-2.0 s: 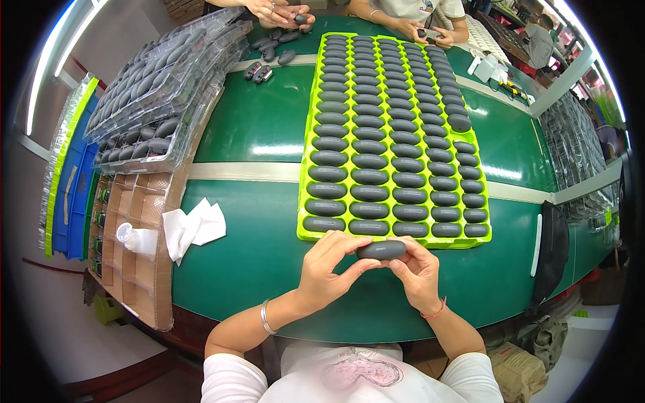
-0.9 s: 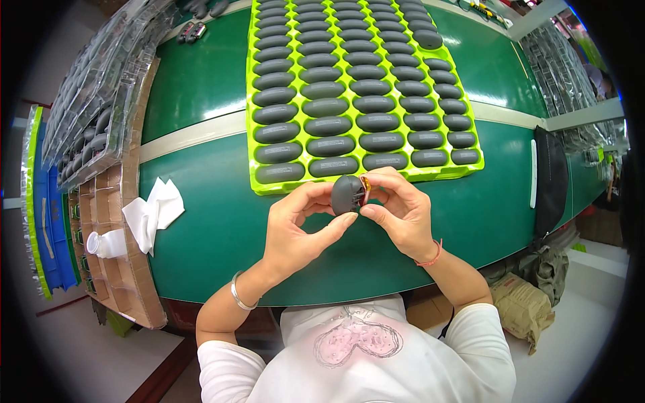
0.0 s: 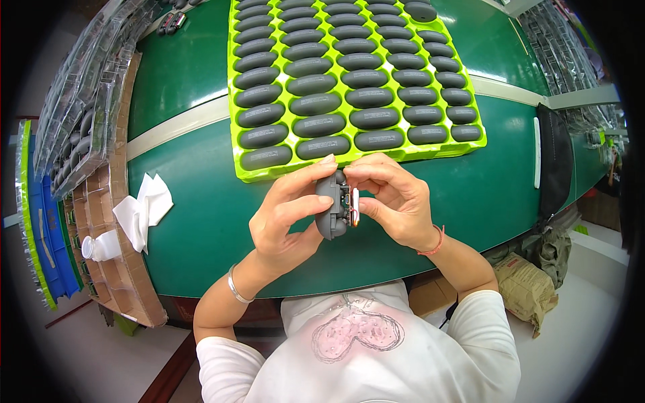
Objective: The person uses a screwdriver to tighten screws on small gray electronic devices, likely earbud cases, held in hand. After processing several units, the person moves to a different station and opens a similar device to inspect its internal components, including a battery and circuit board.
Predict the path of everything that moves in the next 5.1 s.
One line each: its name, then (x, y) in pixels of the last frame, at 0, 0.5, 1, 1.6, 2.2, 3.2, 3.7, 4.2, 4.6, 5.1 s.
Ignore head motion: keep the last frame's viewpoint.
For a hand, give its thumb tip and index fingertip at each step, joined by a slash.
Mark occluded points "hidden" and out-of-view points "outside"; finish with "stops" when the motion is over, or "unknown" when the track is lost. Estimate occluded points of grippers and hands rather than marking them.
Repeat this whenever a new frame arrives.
gray oval earbud case with attached battery and circuit board: (337, 205) (335, 210) (333, 213) (332, 212) (330, 201) (333, 190) stops
left hand: (343, 211)/(327, 196) (339, 214)/(327, 195) (347, 216)/(327, 196) (347, 216)/(326, 197) (328, 200)/(322, 190) (314, 194)/(326, 179) (323, 200)/(325, 178) (316, 198)/(329, 175) (310, 208)/(313, 202) (323, 214)/(306, 195)
right hand: (355, 208)/(348, 173) (354, 213)/(348, 186) (355, 214)/(349, 191) (355, 210)/(348, 189) (348, 233)/(342, 177) (350, 217)/(346, 165) (346, 224)/(349, 173) (345, 222)/(348, 172) (348, 211)/(349, 185) (349, 215)/(353, 184)

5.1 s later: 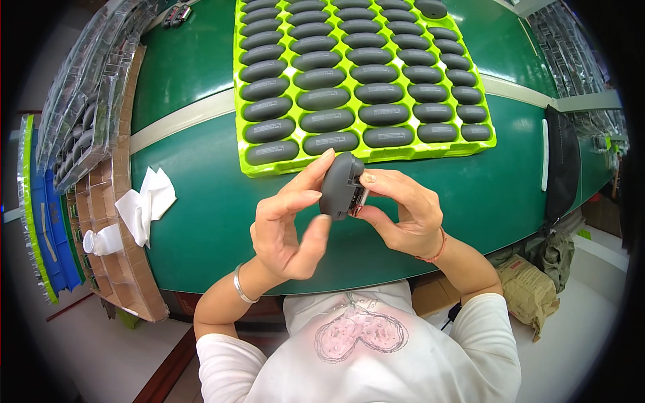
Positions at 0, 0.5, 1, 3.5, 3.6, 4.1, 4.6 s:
gray oval earbud case with attached battery and circuit board: (343, 186) (355, 195) (336, 214) (361, 197) (360, 195) (360, 195) (350, 194)
left hand: (330, 211)/(314, 191) (354, 219)/(329, 193) (326, 193)/(323, 181) (357, 206)/(361, 176) (357, 205)/(360, 175) (354, 201)/(357, 175) (333, 191)/(341, 157)
right hand: (356, 213)/(362, 181) (362, 208)/(369, 168) (350, 221)/(351, 196) (410, 142)/(416, 118) (412, 140)/(416, 116) (395, 166)/(402, 127) (357, 228)/(354, 168)

